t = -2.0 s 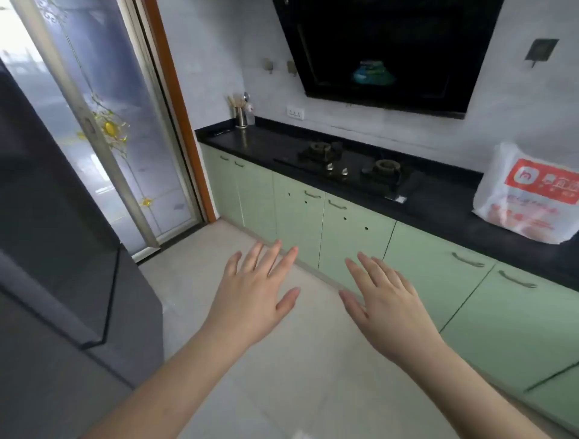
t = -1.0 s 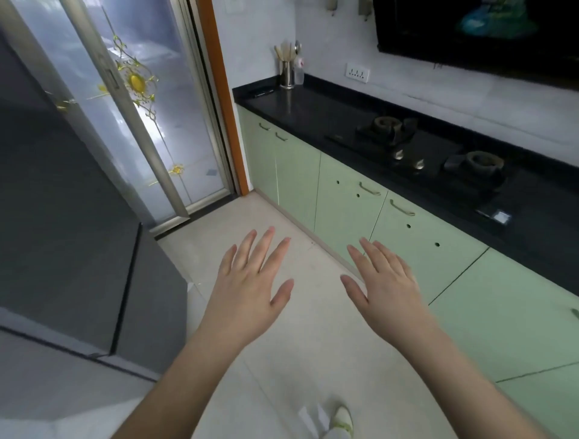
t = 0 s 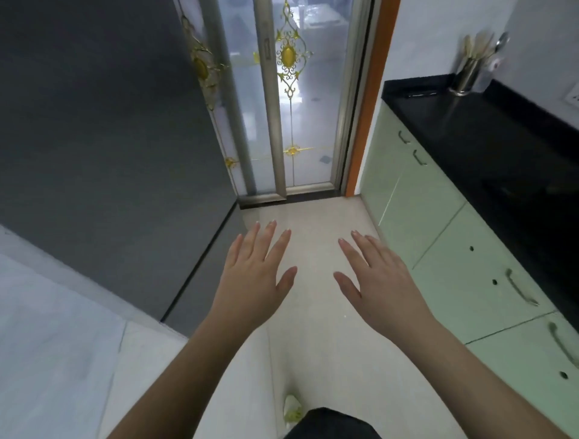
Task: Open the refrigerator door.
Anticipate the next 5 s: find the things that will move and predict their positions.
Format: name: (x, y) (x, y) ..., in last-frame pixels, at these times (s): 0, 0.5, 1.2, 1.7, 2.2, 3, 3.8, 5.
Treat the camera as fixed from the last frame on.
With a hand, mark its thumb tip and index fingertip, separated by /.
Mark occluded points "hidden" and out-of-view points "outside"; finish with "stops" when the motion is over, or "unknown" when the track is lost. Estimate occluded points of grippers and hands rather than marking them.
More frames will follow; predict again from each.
gray upper refrigerator door: (109, 145) (109, 145) (109, 145) (109, 145) (109, 145) (17, 32) (52, 45) (215, 81)
left hand: (296, 265)/(288, 227) (242, 211)/(231, 184) (179, 224)/(153, 218) (136, 274)/(101, 276) (55, 261)/outside (39, 219)/(11, 235) (96, 224)/(74, 245) (281, 252)/(264, 216)
right hand: (339, 272)/(345, 246) (275, 209)/(277, 190) (199, 193)/(184, 182) (146, 242)/(120, 230) (32, 222)/outside outside (14, 163)/outside (265, 202)/(246, 165)

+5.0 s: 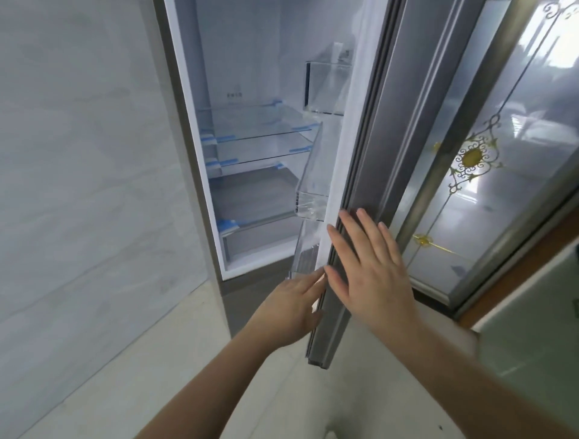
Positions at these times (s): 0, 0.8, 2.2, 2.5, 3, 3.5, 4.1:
gray upper refrigerator door: (362, 154) (417, 173) (441, 153) (443, 150) (440, 148) stops
left hand: (323, 310)/(331, 271) (345, 294)/(348, 261) (369, 248)/(383, 230) (371, 248)/(388, 226) (374, 247)/(388, 229) (391, 249)/(403, 234) (438, 254)/(444, 243)
right hand: (331, 260)/(335, 223) (358, 325)/(363, 289) (420, 279)/(438, 261) (427, 276)/(447, 253) (431, 276)/(450, 250) (443, 274)/(456, 262) (454, 286)/(472, 283)

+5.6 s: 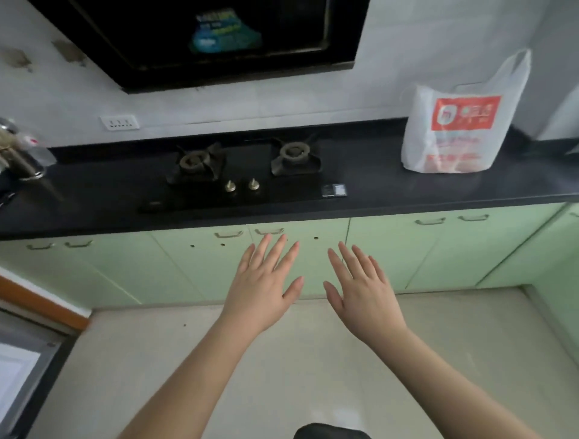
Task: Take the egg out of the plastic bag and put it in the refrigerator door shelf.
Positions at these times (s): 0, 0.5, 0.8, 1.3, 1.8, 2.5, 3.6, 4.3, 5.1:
white plastic bag with red print: (457, 131) (457, 131) (457, 131) (457, 131) (457, 131) (457, 131) (453, 131) (453, 149) (446, 174)
left hand: (302, 276)/(297, 240) (385, 230)/(384, 198) (395, 193)/(396, 169) (440, 176)/(439, 160) (489, 155)/(476, 139) (473, 114)/(469, 93) (453, 91)/(455, 89) (451, 121)/(443, 98) (442, 141)/(426, 128)
right hand: (328, 283)/(336, 254) (409, 246)/(421, 220) (421, 207)/(436, 188) (459, 190)/(480, 168) (512, 164)/(528, 146) (492, 118)/(503, 101) (476, 91)/(470, 90) (479, 115)/(481, 89) (479, 141)/(478, 130)

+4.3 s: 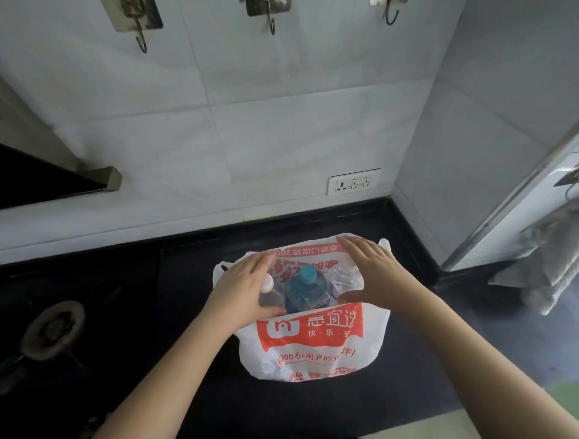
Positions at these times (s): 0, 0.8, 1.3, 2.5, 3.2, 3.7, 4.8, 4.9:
white plastic bag with red print: (309, 330) (314, 347) (313, 353) (308, 362) (308, 362) (309, 365) (315, 370) (316, 370)
left hand: (287, 307)/(276, 248) (285, 324)/(266, 283) (290, 332)/(263, 289) (267, 370)/(269, 360) (262, 380)/(278, 356) (269, 374)/(277, 355) (284, 389)/(291, 368) (281, 389)/(287, 366)
right hand: (333, 294)/(338, 233) (353, 306)/(354, 275) (359, 317)/(356, 292) (353, 347)/(351, 330) (350, 352)/(344, 337) (342, 350)/(338, 339) (353, 379)/(354, 359) (352, 376)/(352, 356)

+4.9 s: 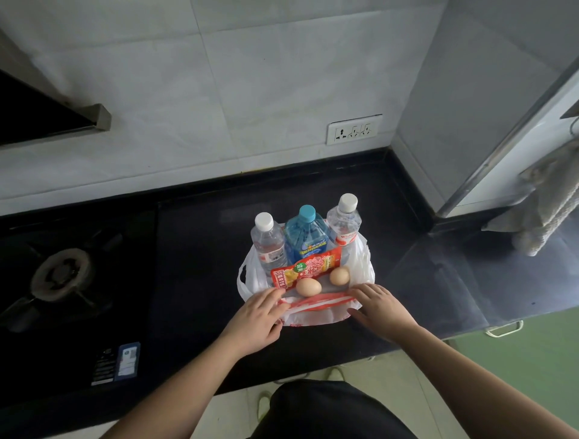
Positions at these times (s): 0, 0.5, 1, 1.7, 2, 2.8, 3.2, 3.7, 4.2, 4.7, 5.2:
white plastic bag with red print: (314, 306) (316, 301) (328, 297) (328, 297) (328, 297) (328, 297) (328, 297) (328, 297) (328, 297) hidden hidden
brown egg: (308, 287) (308, 287) (312, 283) (308, 284) (312, 286) (288, 290) (250, 321) outside outside hidden hidden
brown egg: (339, 276) (339, 276) (339, 274) (336, 279) (335, 282) (345, 271) (306, 283) (236, 395) outside hidden hidden
left hand: (281, 322)/(287, 303) (291, 304)/(293, 295) (306, 308)/(318, 284) (309, 310)/(314, 291) (309, 311)/(314, 293) (303, 292)/(293, 275) (261, 319)/(251, 306) outside outside unknown
right hand: (348, 310)/(348, 294) (358, 279)/(354, 274) (348, 271)/(344, 266) (346, 297)/(336, 275) (348, 302)/(336, 278) (342, 281)/(339, 261) (304, 291)/(299, 273) (232, 404)/(222, 390) outside unknown

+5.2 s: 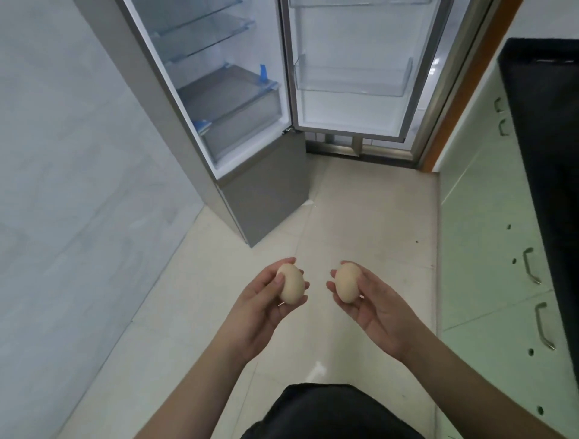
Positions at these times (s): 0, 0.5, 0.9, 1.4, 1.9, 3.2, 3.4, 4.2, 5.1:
brown egg: (290, 283) (249, 218) (217, 152) (267, 96) (305, 48) outside outside outside outside
brown egg: (348, 282) (290, 204) (268, 147) (304, 94) (344, 43) outside outside outside outside
left hand: (284, 274)/(296, 263) (241, 211)/(254, 205) (210, 144)/(223, 141) (261, 87)/(273, 89) (301, 39)/(309, 41) outside outside outside outside
right hand: (358, 275)/(339, 266) (293, 193)/(286, 196) (267, 137)/(268, 141) (305, 81)/(305, 93) (350, 34)/(343, 36) outside outside outside outside

